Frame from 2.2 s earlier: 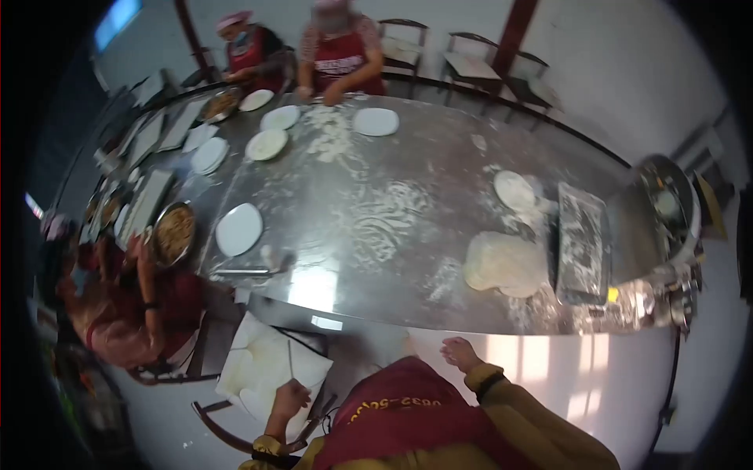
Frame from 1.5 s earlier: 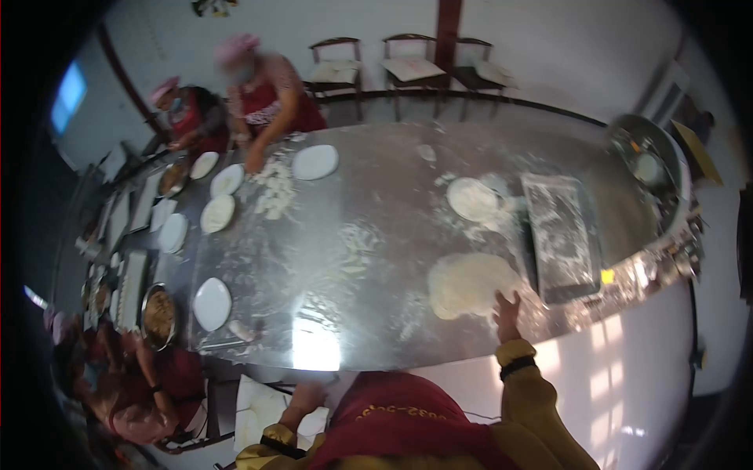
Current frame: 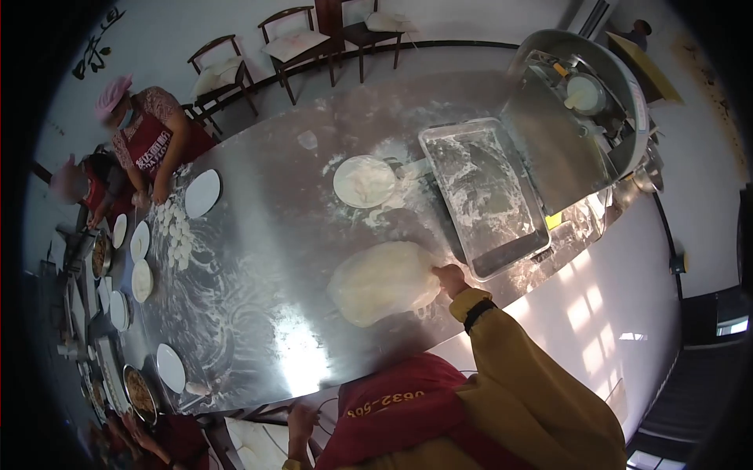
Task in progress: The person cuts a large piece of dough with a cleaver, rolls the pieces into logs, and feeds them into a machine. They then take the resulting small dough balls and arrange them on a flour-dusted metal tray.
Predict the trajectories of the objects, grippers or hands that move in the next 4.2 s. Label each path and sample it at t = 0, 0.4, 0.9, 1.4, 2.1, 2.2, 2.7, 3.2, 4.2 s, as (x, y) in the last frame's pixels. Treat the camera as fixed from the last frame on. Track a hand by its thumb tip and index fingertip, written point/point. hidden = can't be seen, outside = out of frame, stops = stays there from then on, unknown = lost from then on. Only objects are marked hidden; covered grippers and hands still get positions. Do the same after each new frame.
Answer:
clear plastic sheet: (386, 282) (381, 280) (347, 261) (369, 257) (363, 250) stops
thin black cable: hidden hidden hidden (516, 316) (540, 385) (550, 393) (543, 424) (537, 417) (548, 373)
left hand: (314, 410)/(312, 412) (338, 410)/(336, 411) (357, 433)/(357, 433) (377, 430)/(377, 431) (403, 464)/(402, 463) (404, 459)/(403, 459) (402, 445)/(400, 444) (415, 439)/(412, 436) (433, 410)/(429, 409)
right hand: (431, 270)/(438, 273) (409, 239)/(410, 240) (329, 202)/(328, 204) (415, 237)/(415, 234) (570, 386)/(573, 385) (577, 391)/(575, 389) (562, 459)/(556, 458) (521, 434)/(516, 433) (586, 366)/(584, 366)

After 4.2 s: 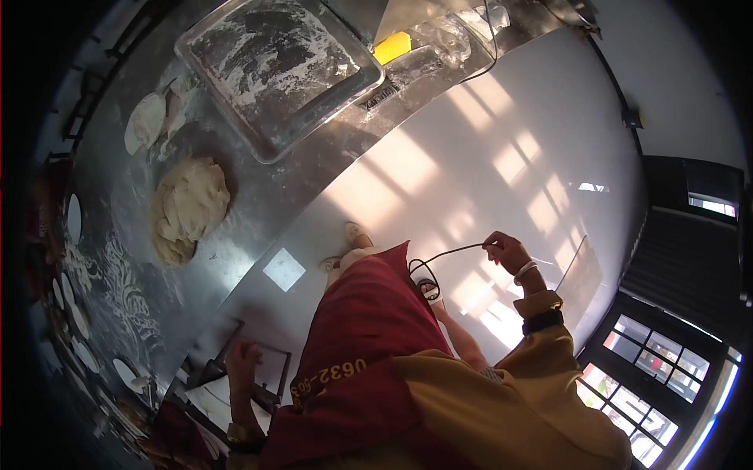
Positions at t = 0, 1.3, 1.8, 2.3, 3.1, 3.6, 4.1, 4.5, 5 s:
thin black cable: (428, 263) (490, 294) (473, 319) hidden hidden hidden hidden hidden hidden
right hand: (489, 249)/(487, 248) (553, 275)/(550, 271) (540, 286)/(536, 281) (516, 236)/(513, 224) (487, 58)/(481, 53) (479, 48)/(474, 47) (371, 22)/(362, 16) (348, 32)/(336, 32) (310, 51)/(305, 42)

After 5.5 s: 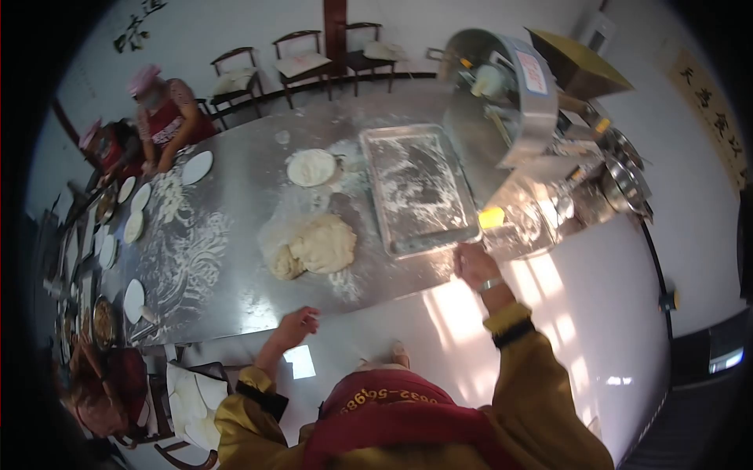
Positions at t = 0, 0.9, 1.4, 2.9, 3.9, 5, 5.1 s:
left hand: (315, 325)/(317, 315) (324, 356)/(323, 347) (321, 357)/(321, 348) (319, 365)/(318, 357) stops
right hand: (462, 244)/(460, 247) (443, 329)/(441, 320) (428, 326)/(425, 318) (415, 330)/(413, 322) (406, 331)/(403, 324) stops

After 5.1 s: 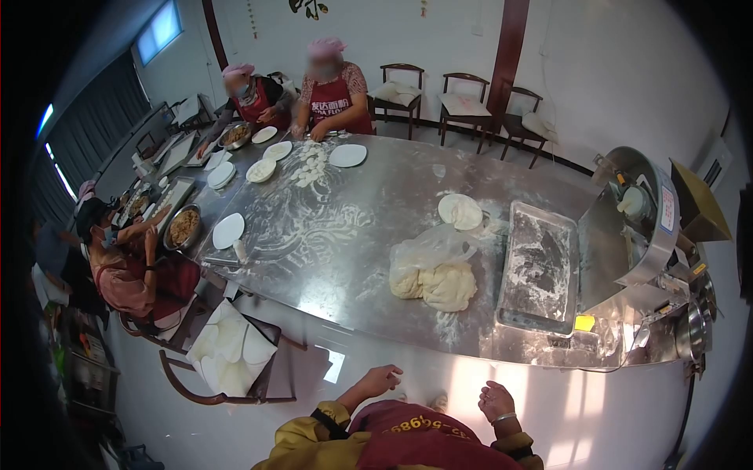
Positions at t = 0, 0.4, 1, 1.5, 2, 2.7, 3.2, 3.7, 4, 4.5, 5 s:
clear plastic sheet: (431, 248) (431, 248) (431, 248) (386, 232) (494, 261) (592, 357) (617, 336) (620, 323) stops
steel cleaver with black handle: (576, 342) (576, 342) (576, 342) (576, 342) (576, 342) (576, 342) (576, 342) (577, 345) (576, 350) (529, 323) (465, 374)
left hand: (399, 381)/(400, 374) (394, 371)/(397, 364) (408, 287)/(405, 265) (367, 238)/(365, 235) (462, 291)/(472, 286) (531, 328)/(536, 326) (571, 352)/(579, 343) (570, 348)/(572, 343) (568, 354)/(566, 350) (504, 352)/(521, 336) (422, 394)/(443, 376)
right hand: (490, 389)/(488, 382) (499, 378)/(494, 373) (487, 301)/(488, 293) (454, 253)/(460, 246) (475, 286)/(472, 281) (583, 367)/(576, 367) (612, 359)/(617, 364) (615, 328)/(613, 327) (610, 338)/(612, 339) (577, 321)/(576, 317) (477, 351)/(477, 354)

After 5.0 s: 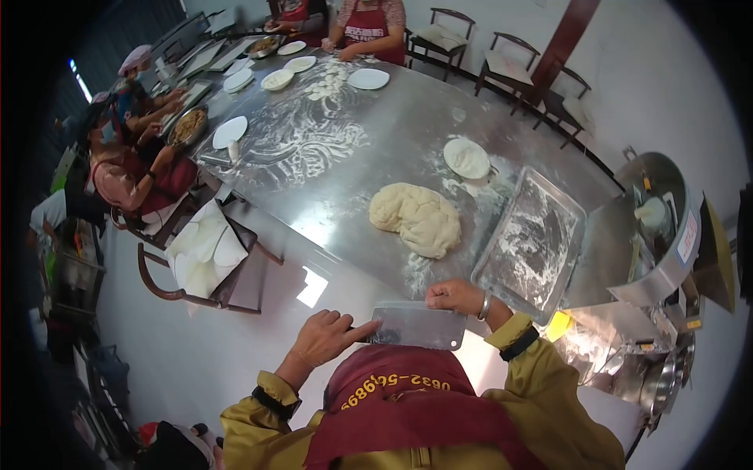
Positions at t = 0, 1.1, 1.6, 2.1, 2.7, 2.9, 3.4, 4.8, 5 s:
steel cleaver with black handle: (412, 327) (372, 202) (392, 205) (398, 205) (391, 215) (392, 218) (317, 182) (301, 164) (301, 164)
smaller cut piece of dough: hidden hidden (385, 224) (385, 224) (385, 224) (385, 224) (372, 201) (350, 190) (351, 191)
left hand: (353, 332)/(379, 320) (355, 218)/(351, 215) (378, 219)/(374, 215) (390, 213)/(386, 210) (379, 228)/(377, 226) (385, 238)/(383, 234) (311, 199)/(310, 191) (339, 170)/(343, 150) (340, 167)/(346, 150)
right hand: (429, 304)/(430, 308) (414, 193)/(426, 190) (382, 150)/(382, 135) (384, 167)/(384, 162) (373, 180)/(373, 171) (370, 179)/(370, 170) (385, 192)/(388, 171) (343, 184)/(350, 161) (349, 180)/(354, 161)

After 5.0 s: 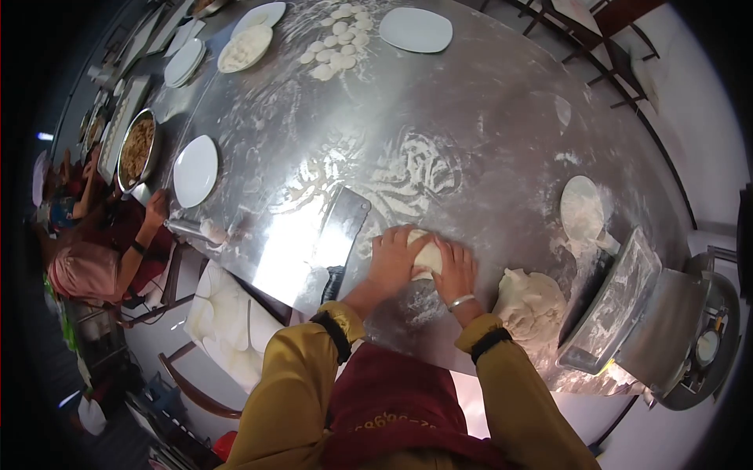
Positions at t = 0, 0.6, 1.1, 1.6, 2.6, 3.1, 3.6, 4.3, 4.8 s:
smaller cut piece of dough: (424, 254) (419, 280) (419, 269) (417, 302) (424, 285) (419, 284) (417, 304) (419, 202) (428, 230)
left hand: (423, 269)/(430, 234) (425, 284)/(415, 262) (426, 253)/(419, 243) (431, 313)/(426, 294) (435, 309)/(438, 277) (431, 297)/(440, 269) (415, 322)/(423, 286) (423, 217)/(411, 172) (420, 244)/(423, 201)
right hand: (433, 272)/(439, 239) (432, 287)/(442, 263) (437, 260)/(440, 251) (434, 311)/(435, 295) (456, 274)/(455, 264) (445, 282)/(450, 269) (440, 298)/(444, 286) (435, 189)/(439, 168) (439, 218)/(443, 196)

